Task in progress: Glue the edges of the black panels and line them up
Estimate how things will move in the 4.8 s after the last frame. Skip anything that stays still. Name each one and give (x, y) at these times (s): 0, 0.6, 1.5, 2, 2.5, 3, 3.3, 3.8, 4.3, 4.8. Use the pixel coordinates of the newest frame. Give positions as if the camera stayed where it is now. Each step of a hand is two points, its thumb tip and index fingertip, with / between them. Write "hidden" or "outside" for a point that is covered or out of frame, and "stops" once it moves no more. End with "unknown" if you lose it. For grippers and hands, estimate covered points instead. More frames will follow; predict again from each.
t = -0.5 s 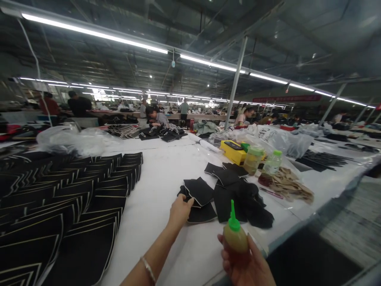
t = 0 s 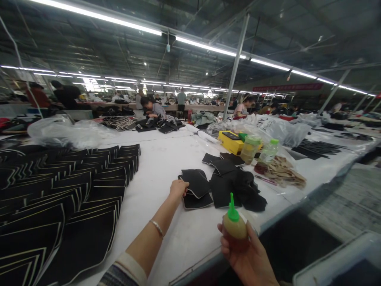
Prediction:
glue bottle with green nozzle: (235, 229) (222, 229) (233, 231) (227, 233) (233, 232) (236, 231) (230, 230) (232, 222) (220, 222) (208, 221)
black fabric panel: (196, 183) (166, 241) (169, 236) (171, 241) (171, 241) (162, 241) (159, 242) (158, 239) (157, 237) (156, 237)
left hand: (190, 180)/(188, 186) (152, 233)/(149, 224) (178, 265)/(184, 259) unknown
right hand: (243, 222)/(227, 220) (227, 223)/(216, 217) (240, 226)/(232, 219) (235, 228)/(226, 222) (241, 228)/(232, 222) (239, 230)/(236, 215) (233, 227)/(230, 213) (232, 221)/(228, 210) unknown

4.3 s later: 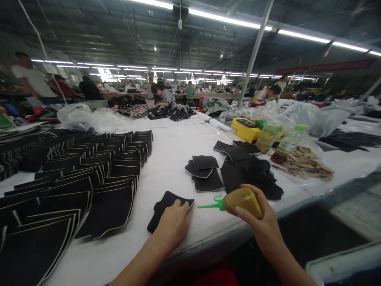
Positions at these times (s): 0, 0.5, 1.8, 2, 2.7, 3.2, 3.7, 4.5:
glue bottle with green nozzle: (232, 203) (220, 200) (221, 196) (218, 207) (216, 215) (217, 211) (222, 201) (221, 205)
left hand: (182, 213)/(188, 212) (183, 212)/(190, 206) stops

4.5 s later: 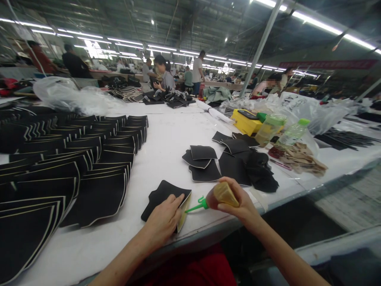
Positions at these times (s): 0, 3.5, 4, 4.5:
glue bottle with green nozzle: (221, 197) (352, 218) (287, 203) (263, 195)
black fabric panel: (166, 202) (90, 225) stops
black fabric panel: hidden (195, 191) (178, 200) (175, 196)
left hand: (178, 206)/(185, 195) (182, 206)/(193, 196) (191, 213)/(189, 203) (187, 207)/(189, 203)
right hand: (218, 206)/(220, 183) (380, 214)/(332, 197) (297, 203)/(288, 192) (263, 197)/(265, 181)

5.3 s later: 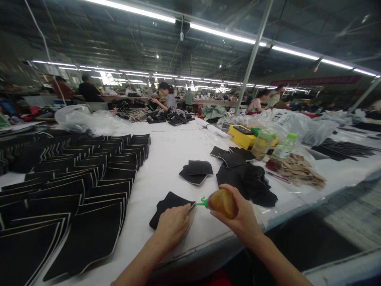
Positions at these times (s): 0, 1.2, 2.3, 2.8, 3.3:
glue bottle with green nozzle: (222, 203) (221, 199) (223, 205) (225, 203) (224, 216)
right hand: (213, 209)/(220, 187) (214, 207)/(220, 189) (217, 209)/(222, 192) (219, 208)/(225, 191) (223, 213)/(223, 203)

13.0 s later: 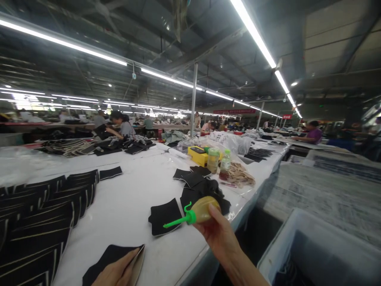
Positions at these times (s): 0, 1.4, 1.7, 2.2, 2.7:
glue bottle with green nozzle: (202, 211) (164, 228) (165, 229) (166, 226) (164, 243)
right hand: (210, 204)/(205, 201) (154, 239)/(163, 212) (155, 237)/(165, 212) (157, 233)/(168, 213) (156, 249)/(164, 223)

